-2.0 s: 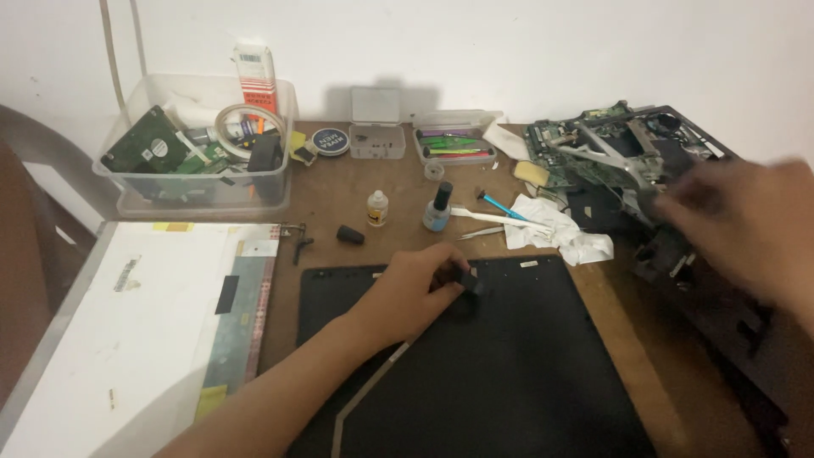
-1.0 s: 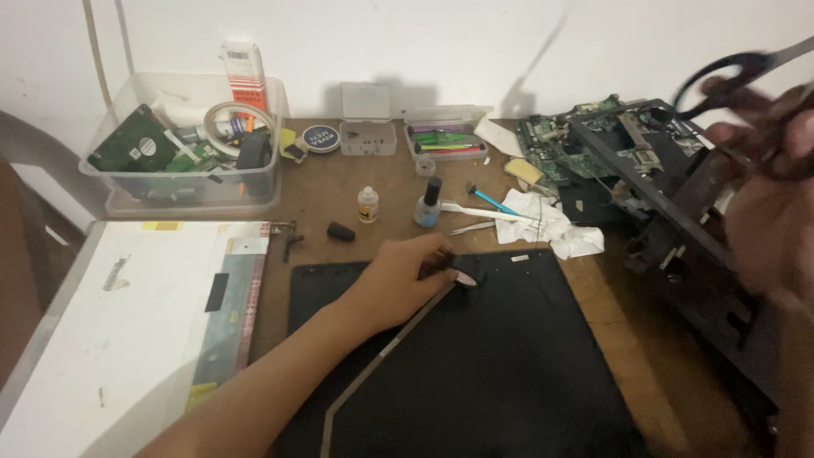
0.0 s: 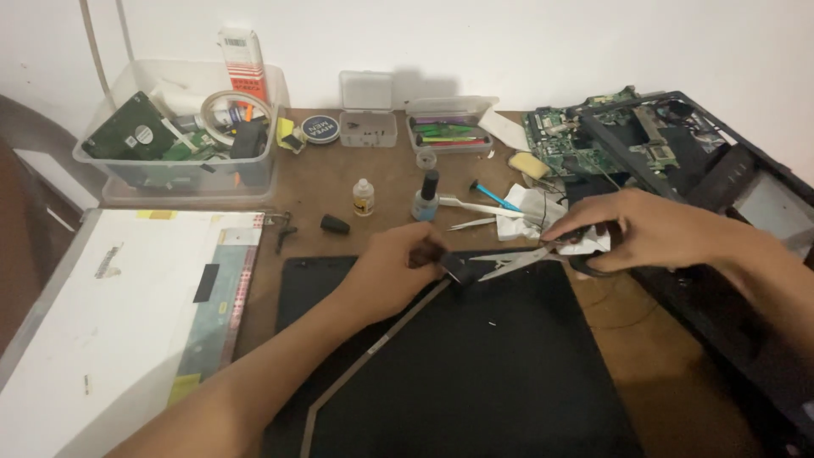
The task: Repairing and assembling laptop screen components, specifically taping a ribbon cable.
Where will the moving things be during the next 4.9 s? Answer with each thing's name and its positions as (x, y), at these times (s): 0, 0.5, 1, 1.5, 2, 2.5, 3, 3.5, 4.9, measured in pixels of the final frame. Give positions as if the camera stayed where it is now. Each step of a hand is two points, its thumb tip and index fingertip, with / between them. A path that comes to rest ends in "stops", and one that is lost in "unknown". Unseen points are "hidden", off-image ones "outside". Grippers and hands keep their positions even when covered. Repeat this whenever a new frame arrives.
black-handled scissors: (547, 256) (524, 245) (520, 245) (522, 241) (521, 248) (520, 252) (565, 193) (547, 228) (562, 235)
roll of black tape: (457, 268) (458, 267) (458, 269) (462, 265) (465, 266) (464, 262) (437, 253) (411, 315) (424, 318)
left hand: (443, 268)/(445, 251) (445, 266)/(448, 253) (445, 266)/(448, 256) (450, 266)/(448, 251) (454, 265)/(448, 257) (452, 261)/(445, 256) (436, 243)/(441, 243) (406, 310)/(434, 284) (421, 307)/(442, 276)
right hand: (582, 272)/(541, 240) (549, 255)/(518, 232) (547, 241)/(512, 226) (545, 237)/(514, 223) (541, 252)/(514, 236) (540, 249)/(513, 236) (584, 224)/(574, 194) (568, 249)/(560, 234) (484, 293)/(476, 274)

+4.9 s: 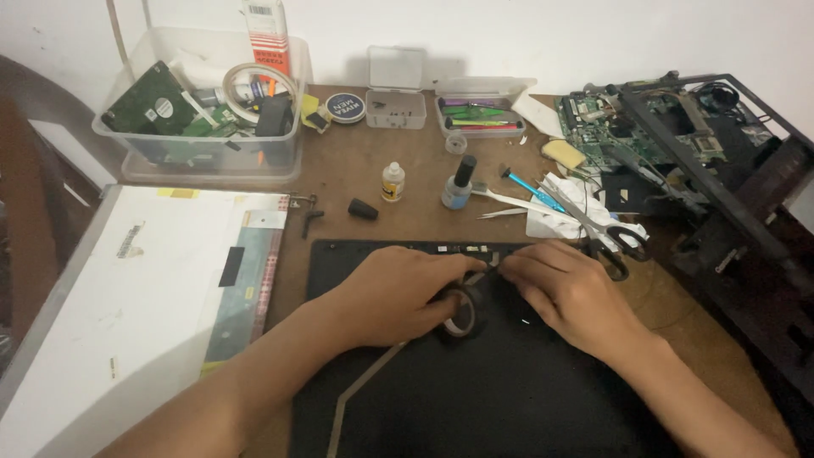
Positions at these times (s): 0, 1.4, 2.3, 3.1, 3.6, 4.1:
roll of black tape: (458, 312) (464, 296) (467, 296) (491, 339) (411, 374) (381, 378)
left hand: (456, 300)/(477, 268) (460, 287)/(463, 264) (461, 284)/(474, 262) (442, 320)/(477, 353) (437, 453)/(416, 357) (345, 351)/(358, 365)
right hand: (517, 287)/(509, 267) (538, 306)/(506, 264) (535, 306)/(508, 274) (505, 322)/(475, 276) (437, 372)/(417, 348) (409, 406)/(393, 382)

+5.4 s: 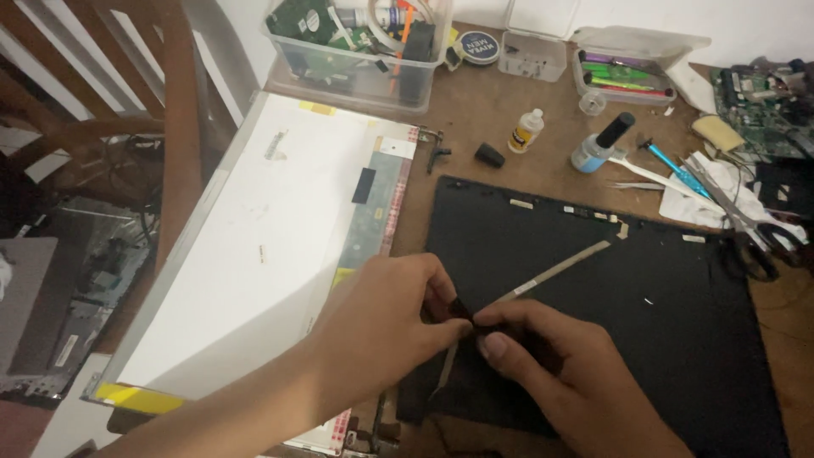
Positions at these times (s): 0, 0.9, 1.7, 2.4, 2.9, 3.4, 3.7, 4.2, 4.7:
roll of black tape: (473, 324) (495, 352) (485, 330) (491, 333) (493, 344) (494, 344) (489, 342) (486, 341) (483, 338)
left hand: (463, 326)/(448, 305) (468, 316)/(453, 314) (468, 303)/(447, 313) (460, 327)/(442, 320) (464, 316)/(436, 326) (461, 315)/(435, 323) (455, 318)/(428, 321) (443, 318)/(417, 287) (428, 369)/(432, 337)
right hand: (493, 349)/(483, 329) (496, 368)/(493, 333) (494, 331)/(484, 323) (489, 342)/(476, 334) (490, 337)/(471, 337) (493, 329)/(475, 334) (485, 327)/(468, 335) (480, 326)/(463, 333) (481, 330)/(462, 323)

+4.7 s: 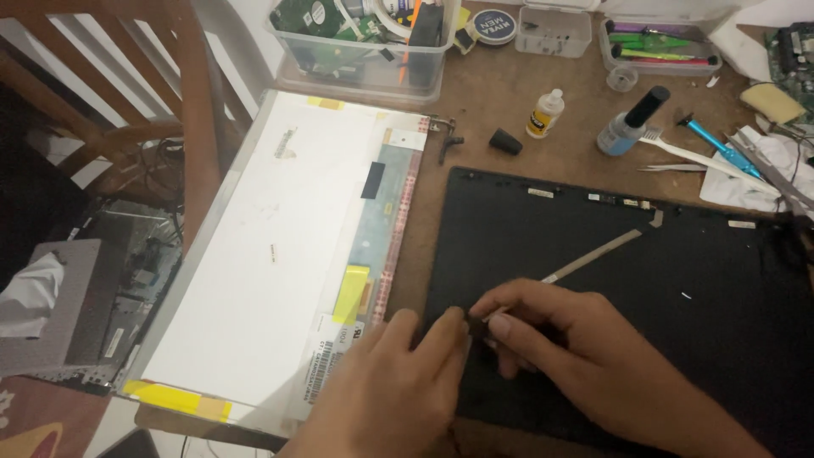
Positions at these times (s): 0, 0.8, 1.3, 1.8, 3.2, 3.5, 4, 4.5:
roll of black tape: (501, 338) (515, 341) (520, 355) (539, 372) hidden hidden (532, 376) (514, 333)
left hand: (445, 369)/(448, 335) (464, 419)/(472, 327) (476, 403)/(475, 330) (484, 421)/(482, 320) (505, 342)/(516, 318) (506, 337)/(513, 313) (481, 368)/(491, 329) (475, 423)/(481, 336)
right hand: (500, 329)/(480, 321) (510, 355)/(499, 330) (528, 386)/(505, 334) (534, 404)/(520, 340) (636, 350)/(591, 288) (635, 352)/(601, 303) (562, 413)/(559, 357) (538, 358)/(530, 331)

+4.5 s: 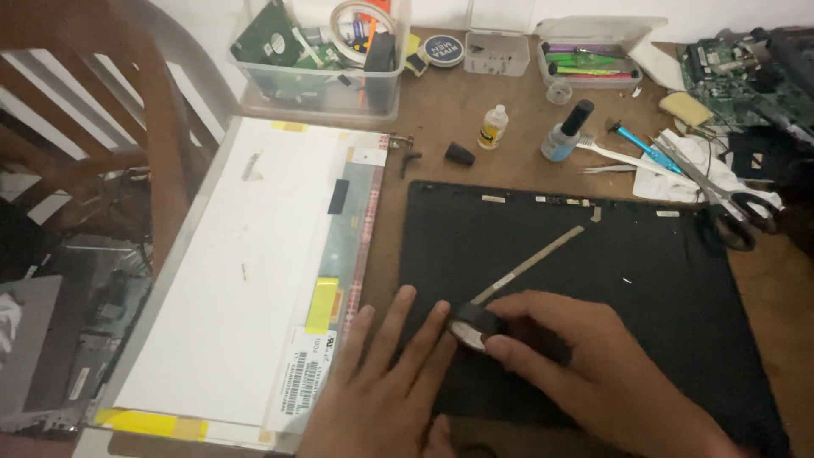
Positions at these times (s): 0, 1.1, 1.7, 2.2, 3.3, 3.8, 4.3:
black-handled scissors: (714, 193) (714, 193) (714, 193) (729, 198) (735, 236) hidden hidden
roll of black tape: (474, 327) (483, 334) (473, 329) (459, 333) (466, 334) (475, 320) (461, 327)
left hand: (445, 416)/(445, 333) (440, 415)/(438, 320) (451, 355)/(466, 309) (442, 338)/(454, 328) (447, 346)/(456, 328) (458, 340)/(460, 317) (448, 342)/(454, 323)
right hand: (495, 348)/(488, 324) (511, 359)/(497, 336) (497, 343)/(485, 329) (748, 226)/(760, 196) (736, 313)/outside unknown

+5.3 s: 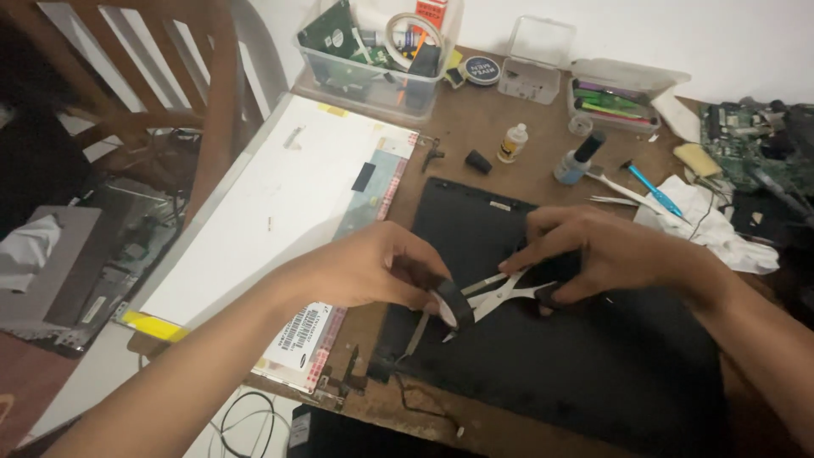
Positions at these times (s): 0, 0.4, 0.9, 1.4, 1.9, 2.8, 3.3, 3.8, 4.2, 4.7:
black-handled scissors: (509, 291) (504, 288) (512, 289) (510, 289) (514, 287) (588, 237) (591, 250) stops
roll of black tape: (452, 305) (453, 300) (453, 301) (453, 302) (452, 301) (412, 244) (414, 267) stops
left hand: (432, 307)/(446, 289) (438, 305)/(448, 285) (436, 308)/(439, 286) (440, 308)/(437, 287) (440, 308)/(436, 287) (402, 251)/(416, 231) (406, 275)/(425, 260) (416, 271)/(425, 257) (429, 256)/(429, 255) (429, 256)/(430, 256)
right hand: (554, 306)/(494, 267) (547, 300)/(492, 268) (551, 302)/(499, 272) (546, 303)/(494, 274) (540, 295)/(502, 276) (612, 272)/(617, 248) (459, 379)/(438, 339) (492, 356)/(490, 341) (575, 324)/(594, 317) (479, 381)/(455, 339)

